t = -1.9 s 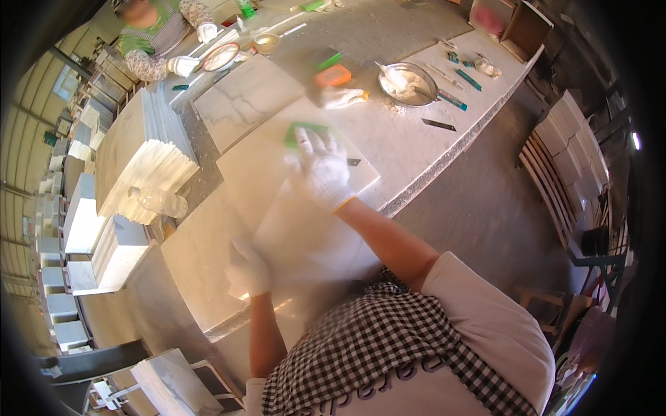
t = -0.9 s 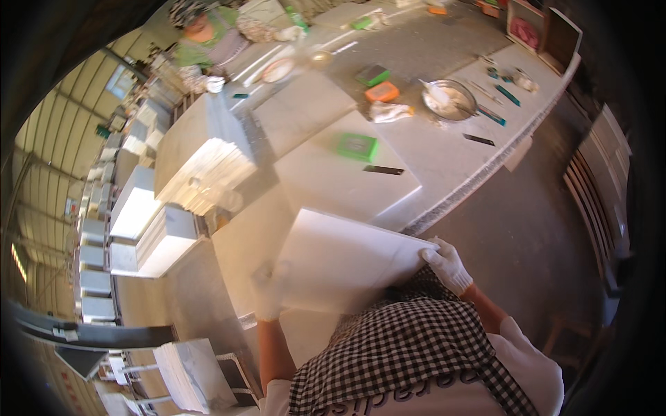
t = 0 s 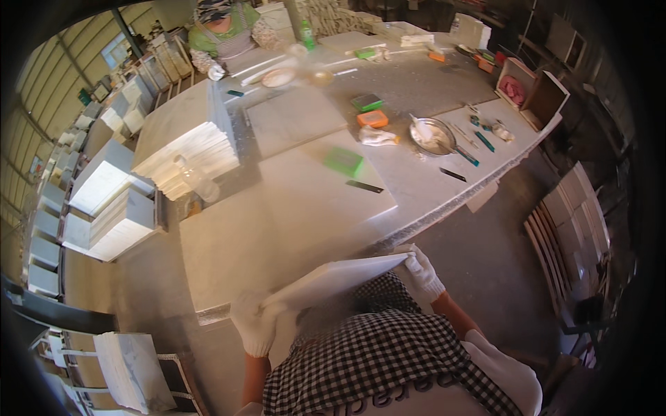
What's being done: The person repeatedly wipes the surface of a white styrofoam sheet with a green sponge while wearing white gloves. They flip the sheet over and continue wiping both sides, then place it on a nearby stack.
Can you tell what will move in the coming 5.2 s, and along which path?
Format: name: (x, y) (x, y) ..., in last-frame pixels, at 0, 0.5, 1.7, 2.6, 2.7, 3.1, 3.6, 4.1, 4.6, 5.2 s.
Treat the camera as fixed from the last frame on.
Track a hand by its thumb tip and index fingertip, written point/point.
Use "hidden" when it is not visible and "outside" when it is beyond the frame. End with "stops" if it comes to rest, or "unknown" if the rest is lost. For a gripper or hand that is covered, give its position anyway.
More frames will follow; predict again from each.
white square marble tile: (335, 279) (346, 280) (218, 246) (191, 282) (187, 284) (174, 303) (180, 321) (182, 323) (233, 307) (308, 271)
left hand: (287, 303)/(270, 300) (306, 306)/(285, 302) (149, 234)/(165, 221) (166, 252)/(177, 246) (164, 252)/(175, 245) (127, 273)/(143, 273) (144, 312)/(150, 312) (158, 339)/(158, 331) (197, 321)/(192, 313) (274, 250)/(264, 252)
right hand: (405, 259)/(399, 252) (413, 260)/(406, 255) (291, 261)/(287, 245) (221, 347)/(232, 325) (218, 350)/(234, 328) (209, 369)/(217, 345) (210, 329)/(192, 303) (176, 263)/(184, 253) (281, 271)/(291, 267) (359, 260)/(364, 264)

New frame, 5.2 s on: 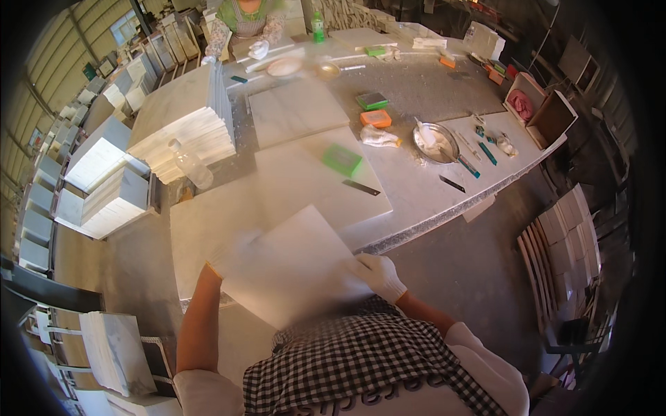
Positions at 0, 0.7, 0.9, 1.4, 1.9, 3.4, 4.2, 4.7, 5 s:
flat metal scraper blade: (361, 187) (361, 187) (362, 184) (314, 189) (293, 202) (406, 177) (433, 154) (431, 159) (433, 149)
left hand: (263, 245)/(253, 246) (278, 238)/(261, 243) (283, 235)/(267, 241) (282, 235)/(268, 242) (278, 239)/(269, 242) (300, 221)/(291, 216) (290, 218)/(276, 227) (289, 220)/(280, 224) (289, 219)/(282, 219)
right hand: (348, 262)/(354, 266) (369, 192)/(377, 176) (375, 190)/(380, 177) (343, 188)/(337, 185) (310, 192)/(312, 189) (418, 190)/(415, 190) (440, 156)/(437, 156) (432, 159)/(434, 153) (441, 149)/(439, 156)

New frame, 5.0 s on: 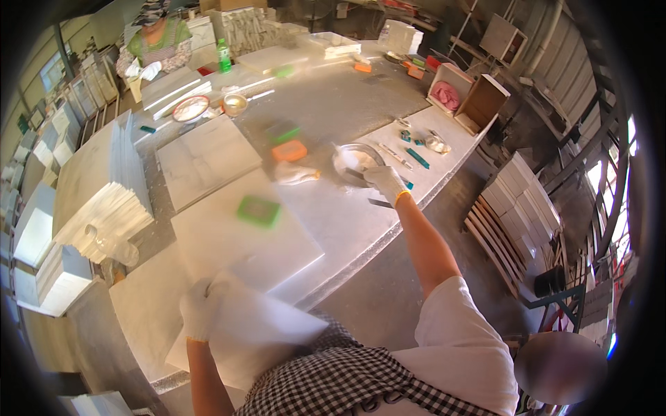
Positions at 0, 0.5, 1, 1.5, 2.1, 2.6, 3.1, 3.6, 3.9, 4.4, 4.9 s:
white square marble tile: (248, 331) (240, 329) (234, 339) (225, 343) (224, 342) (224, 341) (223, 342) (224, 342) (237, 343) stops
flat metal scraper blade: (357, 174) (313, 203) (247, 256) (216, 277) (213, 284) (214, 283) (212, 286) (258, 232) (350, 172) (359, 180) (362, 170)
left hand: (220, 286)/(215, 286) (225, 282)/(215, 295) (216, 296)/(211, 303) (206, 302)/(203, 307) (206, 300)/(203, 315) (207, 301)/(203, 312) (206, 300)/(201, 318) (204, 299)/(200, 306) (198, 302)/(191, 317) stops
right hand: (366, 168)/(365, 176) (326, 203)/(323, 209) (259, 253)/(259, 253) (230, 273)/(235, 279) (228, 284)/(227, 283) (232, 283)/(230, 279) (230, 284)/(226, 279) (274, 236)/(271, 238) (361, 178)/(360, 178) (368, 173)/(367, 179) (371, 168)/(375, 178)

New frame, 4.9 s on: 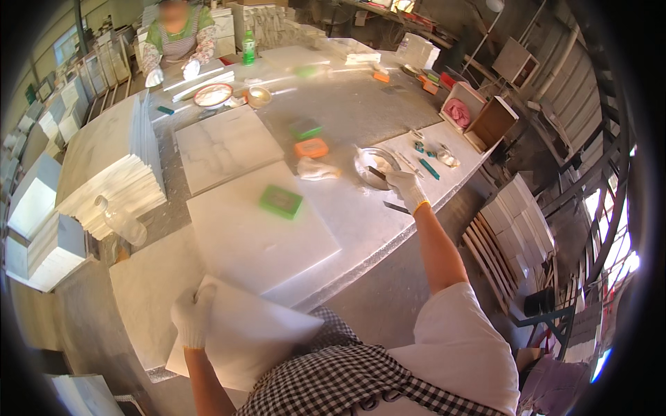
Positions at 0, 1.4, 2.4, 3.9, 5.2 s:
flat metal scraper blade: (379, 174) (227, 272) stops
left hand: (209, 288)/(200, 301) (214, 280)/(213, 301) (223, 289)/(211, 300) (224, 294)/(211, 300) (225, 294)/(212, 292)
right hand: (387, 173)/(390, 182) (246, 271)/(244, 266) stops

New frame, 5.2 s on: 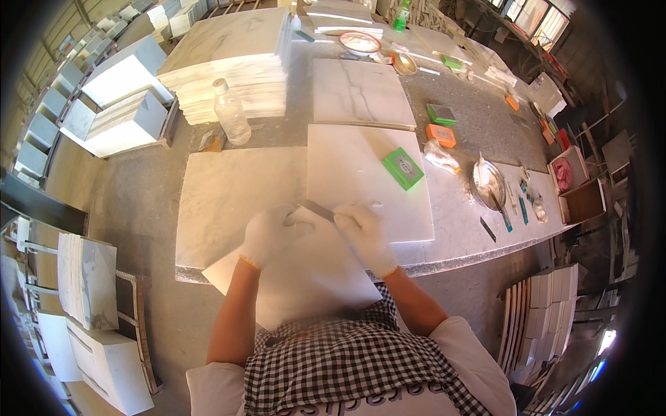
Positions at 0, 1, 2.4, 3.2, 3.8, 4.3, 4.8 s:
flat metal scraper blade: (321, 211) (403, 204) (483, 193) (355, 204) (329, 206) stops
left hand: (310, 228)/(295, 220) (306, 220)/(294, 217) (293, 219)/(270, 228) (307, 218)/(283, 230) (307, 219)/(288, 227) stops
right hand: (343, 216)/(342, 211) (414, 217)/(409, 213) (491, 197)/(486, 201) (371, 211)/(365, 209) (349, 217)/(345, 211) stops

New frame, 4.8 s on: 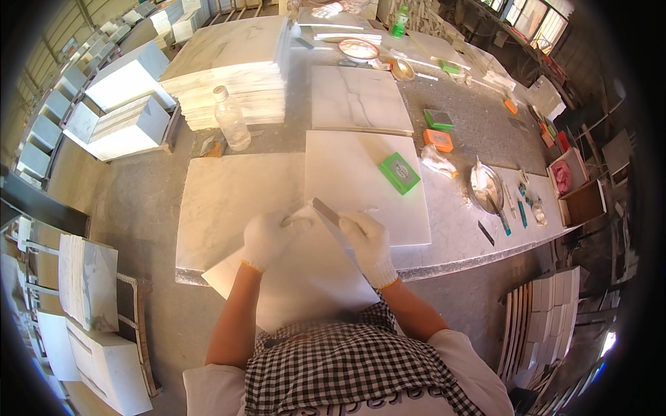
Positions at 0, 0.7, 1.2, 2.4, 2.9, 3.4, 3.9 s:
flat metal scraper blade: (327, 212) (325, 209) (365, 201) (392, 217) stops
right hand: (345, 222)/(343, 216) (346, 223)/(344, 216) (382, 213)/(378, 211) (472, 173)/(474, 167) (471, 175)/(475, 174) (424, 195)/(423, 183) (360, 219)/(362, 199)

